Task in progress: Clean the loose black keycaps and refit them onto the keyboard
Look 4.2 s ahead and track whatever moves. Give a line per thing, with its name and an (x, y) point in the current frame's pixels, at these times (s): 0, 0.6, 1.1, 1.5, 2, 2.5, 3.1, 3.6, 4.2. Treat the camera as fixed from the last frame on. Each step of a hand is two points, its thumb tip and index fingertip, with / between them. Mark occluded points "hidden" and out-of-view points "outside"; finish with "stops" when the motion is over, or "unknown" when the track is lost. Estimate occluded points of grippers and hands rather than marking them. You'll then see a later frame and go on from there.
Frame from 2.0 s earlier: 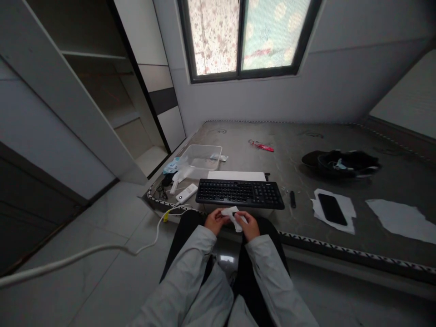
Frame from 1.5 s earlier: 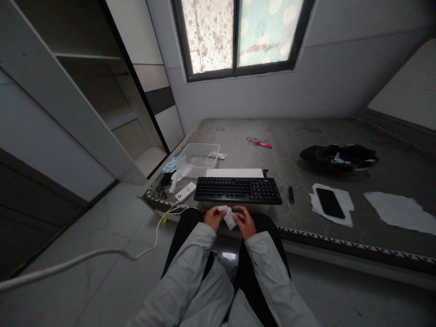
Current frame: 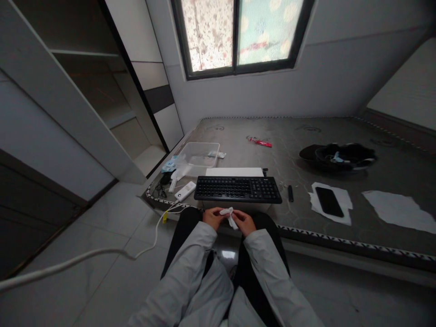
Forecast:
left hand: (230, 215)/(227, 211) (229, 215)/(229, 212) (229, 214)/(228, 210) (229, 214)/(229, 211) (228, 213)/(228, 209) (227, 210)/(227, 207) (224, 207)/(226, 205) stops

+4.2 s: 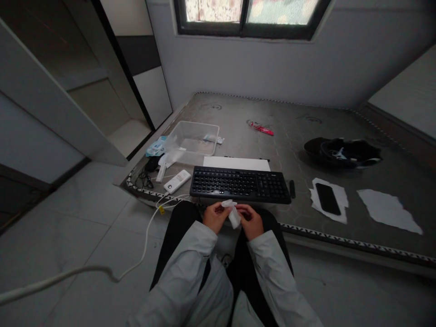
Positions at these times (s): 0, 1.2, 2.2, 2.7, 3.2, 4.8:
white cleaning wipe: (232, 213) (228, 206) (221, 205) (221, 203) (221, 204) (227, 205)
black keycap: (237, 208) (239, 208) (242, 177) (242, 177) (241, 177) hidden
left hand: (232, 209)/(231, 205) (225, 201)/(225, 200) (217, 198)/(218, 197) (217, 199)/(218, 195) (217, 199)/(218, 196) (224, 200)/(224, 199)
right hand: (236, 213)/(235, 207) (242, 210)/(245, 204) (241, 178)/(246, 177) (242, 179)/(247, 177) (241, 177)/(247, 176) (268, 155)/(270, 155)

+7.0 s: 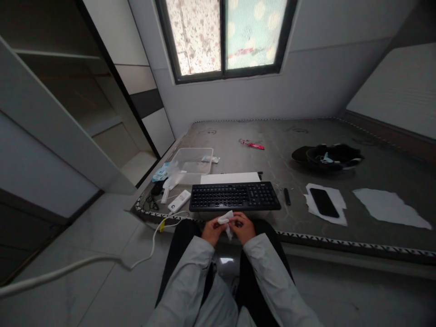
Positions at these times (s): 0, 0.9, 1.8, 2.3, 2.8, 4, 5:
left hand: (228, 225)/(229, 219) (225, 217)/(224, 216) (227, 220)/(226, 218) (230, 220)/(228, 217) (227, 220)/(225, 217) stops

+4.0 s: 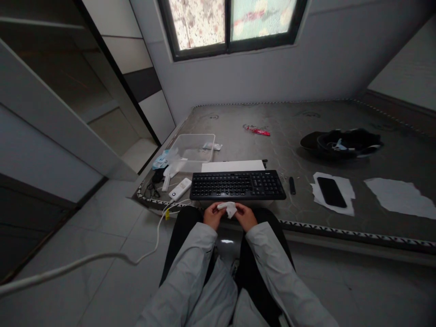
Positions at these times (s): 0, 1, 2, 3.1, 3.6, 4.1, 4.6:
right hand: (231, 209)/(229, 206) (233, 208)/(230, 206) (230, 210)/(230, 206) (230, 214)/(227, 207) (230, 212)/(229, 206) (232, 208)/(234, 204) (241, 202)/(242, 199)

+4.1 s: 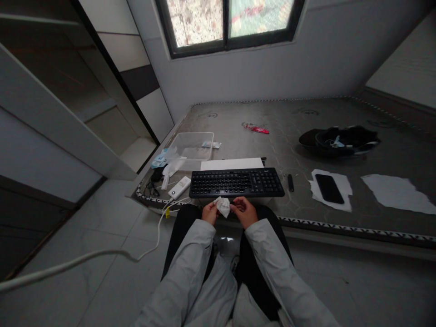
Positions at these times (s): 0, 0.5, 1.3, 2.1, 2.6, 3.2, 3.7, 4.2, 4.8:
black keycap: (232, 203) (237, 201) (239, 174) (239, 174) (238, 174) (238, 176) hidden hidden hidden
right hand: (231, 205)/(233, 202) (240, 199)/(241, 197) (238, 175)/(240, 174) (239, 175)/(240, 174) (238, 176)/(240, 174) (238, 177)/(245, 174) (227, 190)/(227, 188) (230, 205)/(231, 205) (233, 203)/(234, 203)

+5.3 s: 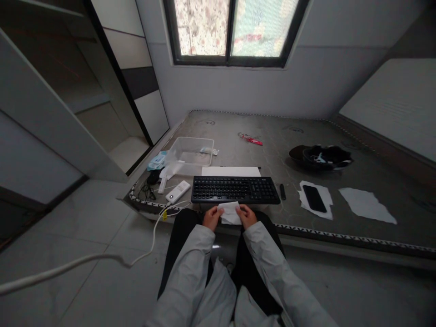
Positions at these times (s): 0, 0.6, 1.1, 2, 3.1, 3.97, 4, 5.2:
black keycap: hidden (258, 165) (258, 165) (266, 161) (231, 214) hidden hidden hidden
left hand: (223, 209)/(224, 209) (220, 207)/(221, 207) (226, 206)/(225, 208) (228, 206)/(228, 208) (226, 214)/(230, 212) (229, 214)/(226, 213) (229, 214)/(226, 213) (230, 220)/(227, 215)
right hand: (236, 208)/(235, 208) (284, 177)/(280, 181) (268, 168)/(268, 170) (266, 164)/(267, 161) (234, 216)/(232, 213) (235, 218)/(232, 218) stops

